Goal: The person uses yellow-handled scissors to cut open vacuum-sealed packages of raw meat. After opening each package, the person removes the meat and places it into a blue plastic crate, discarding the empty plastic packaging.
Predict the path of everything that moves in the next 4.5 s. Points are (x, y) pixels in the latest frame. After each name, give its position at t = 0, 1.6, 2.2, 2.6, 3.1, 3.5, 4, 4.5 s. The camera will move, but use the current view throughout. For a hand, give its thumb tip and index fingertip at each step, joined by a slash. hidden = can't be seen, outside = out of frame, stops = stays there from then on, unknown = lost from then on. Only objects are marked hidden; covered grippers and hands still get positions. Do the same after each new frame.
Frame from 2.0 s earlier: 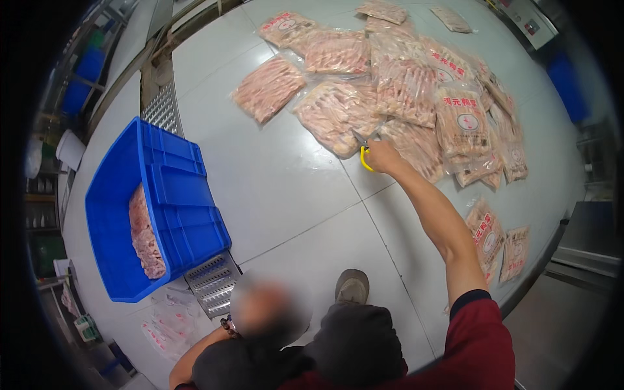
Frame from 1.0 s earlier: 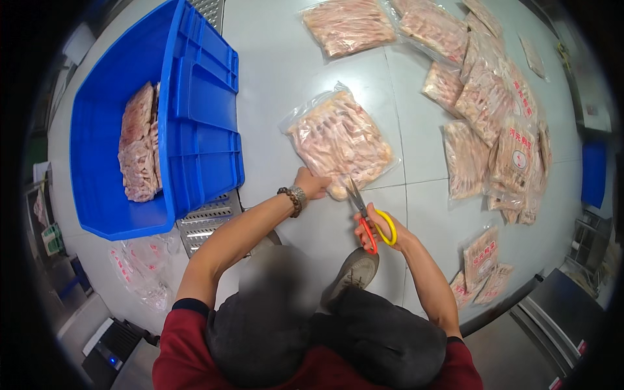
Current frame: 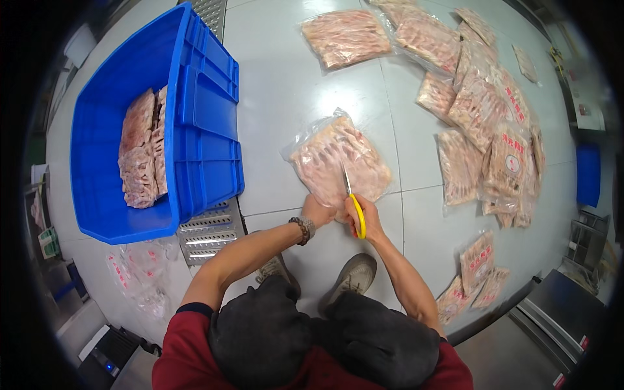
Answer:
yellow and red scissors: (353, 202) (355, 179) (379, 248) (374, 250) (370, 253) (360, 227) (384, 207) (383, 207)
block of raw meat: (340, 166) (346, 201) (340, 189) (340, 188) (338, 186) (334, 180) (331, 182) (330, 190)
clear plastic meat bag: (339, 164) (346, 199) (340, 187) (340, 186) (338, 185) (334, 179) (331, 180) (334, 199)
left hand: (333, 210)/(331, 207) (331, 187)/(325, 182) (335, 206)/(340, 193) (335, 213)/(335, 204) (334, 207)/(329, 208) (332, 204)/(326, 202) (334, 218)/(330, 217) (355, 250)/(354, 249)
right hand: (346, 198)/(343, 203) (350, 175)/(349, 193) (376, 253)/(371, 250) (372, 255)/(367, 253) (366, 255)/(359, 256) (353, 236)/(354, 228) (380, 217)/(393, 198) (361, 202)/(359, 184)

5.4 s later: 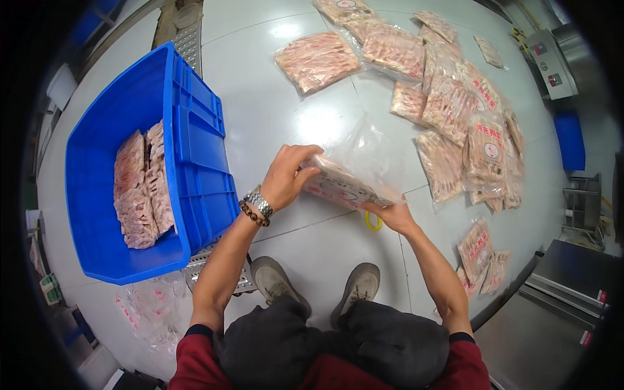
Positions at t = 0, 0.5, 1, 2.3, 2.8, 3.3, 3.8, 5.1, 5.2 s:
yellow and red scissors: (373, 219) (373, 219) (373, 219) (373, 219) hidden hidden hidden (384, 197) (376, 194)
block of raw meat: (349, 184) (341, 201) (320, 209) (344, 175) (351, 186) (350, 193) (361, 193) (155, 193) (155, 193)
clear plastic meat bag: (356, 173) (345, 191) (326, 202) (313, 204) (307, 197) (313, 223) (308, 228) (194, 278) (194, 278)
left hand: (315, 174)/(319, 150) (312, 196)/(312, 179) (302, 198)/(301, 181) (294, 211)/(294, 204) (294, 193)/(285, 181) (308, 193)/(310, 179) (295, 191)/(300, 195) (266, 264)/(263, 252) (287, 246)/(288, 233)
right hand: (367, 204)/(369, 188) (405, 204)/(407, 203) (369, 223)/(366, 220) (370, 173)/(378, 163) (406, 181)/(411, 163) (395, 193)/(406, 180) (416, 189)/(417, 171) (369, 215)/(379, 202) (367, 217)/(380, 203)

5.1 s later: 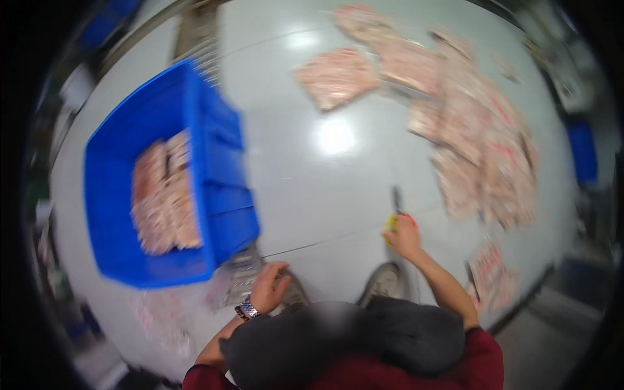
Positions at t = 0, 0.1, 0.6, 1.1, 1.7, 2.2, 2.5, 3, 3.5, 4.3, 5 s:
yellow and red scissors: (399, 214) (392, 212) (396, 221) (458, 216) (357, 225) (375, 258) (360, 271) (359, 267) (345, 232) (375, 247) (372, 239)
block of raw meat: (455, 183) (455, 183) (455, 183) (455, 183) (352, 208) (328, 214) (328, 213) (332, 208) (349, 207) (356, 202) (354, 202)
clear plastic meat bag: (455, 183) (455, 183) (455, 183) (455, 183) (352, 209) (328, 212) (328, 211) (331, 206) (347, 207) (355, 202) (353, 202)
left hand: (284, 278)/(283, 267) (307, 263)/(308, 251) (340, 260)/(344, 250) (339, 258)/(342, 248) (321, 215)/(310, 190) (301, 210)/(282, 191) (302, 208)/(283, 190) (303, 218)/(286, 192) (316, 242)/(305, 218) (343, 215)/(339, 200) (342, 206)/(339, 197)
right hand: (384, 233)/(394, 221) (383, 234)/(395, 221) (398, 236)/(405, 218) (459, 222)/(463, 215) (361, 234)/(362, 220) (374, 247)/(364, 262) (361, 256)/(351, 279) (352, 271)/(354, 265) (331, 229)/(338, 228) (371, 241)/(365, 248) (371, 233)/(361, 239)

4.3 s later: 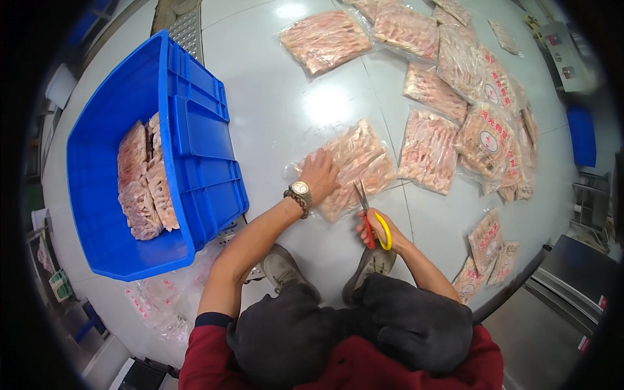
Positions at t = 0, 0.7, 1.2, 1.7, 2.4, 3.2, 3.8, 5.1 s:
yellow and red scissors: (371, 216) (368, 208) (359, 185) (355, 188) (365, 234) (359, 230) (392, 200) (401, 208)
block of raw meat: (349, 169) (348, 169) (348, 176) (337, 175) (329, 169) (329, 168) (326, 176) (346, 178)
clear plastic meat bag: (347, 169) (345, 169) (346, 176) (336, 174) (327, 168) (328, 167) (326, 175) (338, 181)
left hand: (335, 183)/(331, 167) (334, 173)/(331, 165) (333, 184)/(332, 178) (293, 162)/(289, 157) (333, 204)/(326, 192) (332, 202)/(321, 199) (330, 208)/(328, 205) (293, 162)/(293, 151)
right hand: (366, 210)/(360, 218) (366, 202)/(356, 208) (351, 177)/(351, 192) (356, 178)/(343, 193) (363, 226)/(354, 237) (351, 235)/(352, 223) (383, 214)/(389, 193) (364, 205)/(366, 183)

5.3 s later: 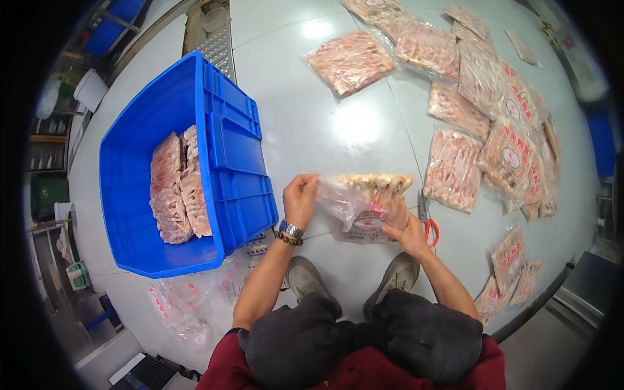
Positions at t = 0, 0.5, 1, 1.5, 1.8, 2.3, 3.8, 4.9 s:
yellow and red scissors: (427, 220) (427, 220) (427, 220) (427, 220) (427, 220) (417, 225) (373, 251) (375, 240)
block of raw meat: (371, 203) (381, 222) (414, 151) (188, 146) (164, 155) stops
clear plastic meat bag: (359, 208) (368, 231) (390, 208) (214, 155) (307, 231) (192, 299) stops
vacuum-sealed meat package: (453, 170) (453, 170) (453, 170) (453, 170) (453, 170) (453, 170) (359, 192) (369, 174)
left hand: (314, 182)/(317, 179) (320, 214)/(323, 213) (340, 244)/(343, 244) (202, 212)/(207, 208) (273, 271)/(273, 267) (199, 318)/(190, 320) (322, 209)/(310, 209) (353, 232)/(352, 234)
right hand: (383, 229)/(387, 210) (396, 238)/(396, 222) (430, 200)/(431, 184) (197, 109)/(201, 102) (372, 190)/(361, 162) (412, 234)/(423, 213) (375, 234)/(360, 257) (366, 241)/(372, 238)

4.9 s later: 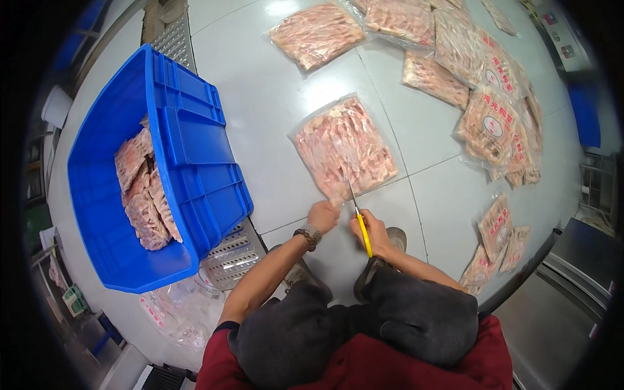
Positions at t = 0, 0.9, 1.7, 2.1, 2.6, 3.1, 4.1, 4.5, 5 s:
yellow and red scissors: (360, 219) (361, 221) (360, 202) (355, 187) (360, 193) (384, 191) (348, 175) (364, 190) (377, 234)
vacuum-sealed meat package: (345, 150) (343, 153) (346, 168) (345, 172) (347, 186) (346, 181) (350, 182) (333, 178) (328, 176)
left hand: (336, 212)/(335, 214) (332, 212)/(330, 217) (345, 227)/(341, 233) (344, 233)/(343, 238) (339, 245)/(336, 250) (299, 220)/(298, 218) (320, 186)/(317, 181) (283, 166)/(277, 160) (337, 200)/(330, 187)
right hand: (350, 221)/(356, 217) (353, 222)/(355, 219) (350, 202)/(352, 203) (346, 180)/(346, 191) (347, 190)/(350, 196) (375, 180)/(368, 196) (335, 168)/(341, 186) (363, 175)/(357, 206) (373, 235)/(370, 241)

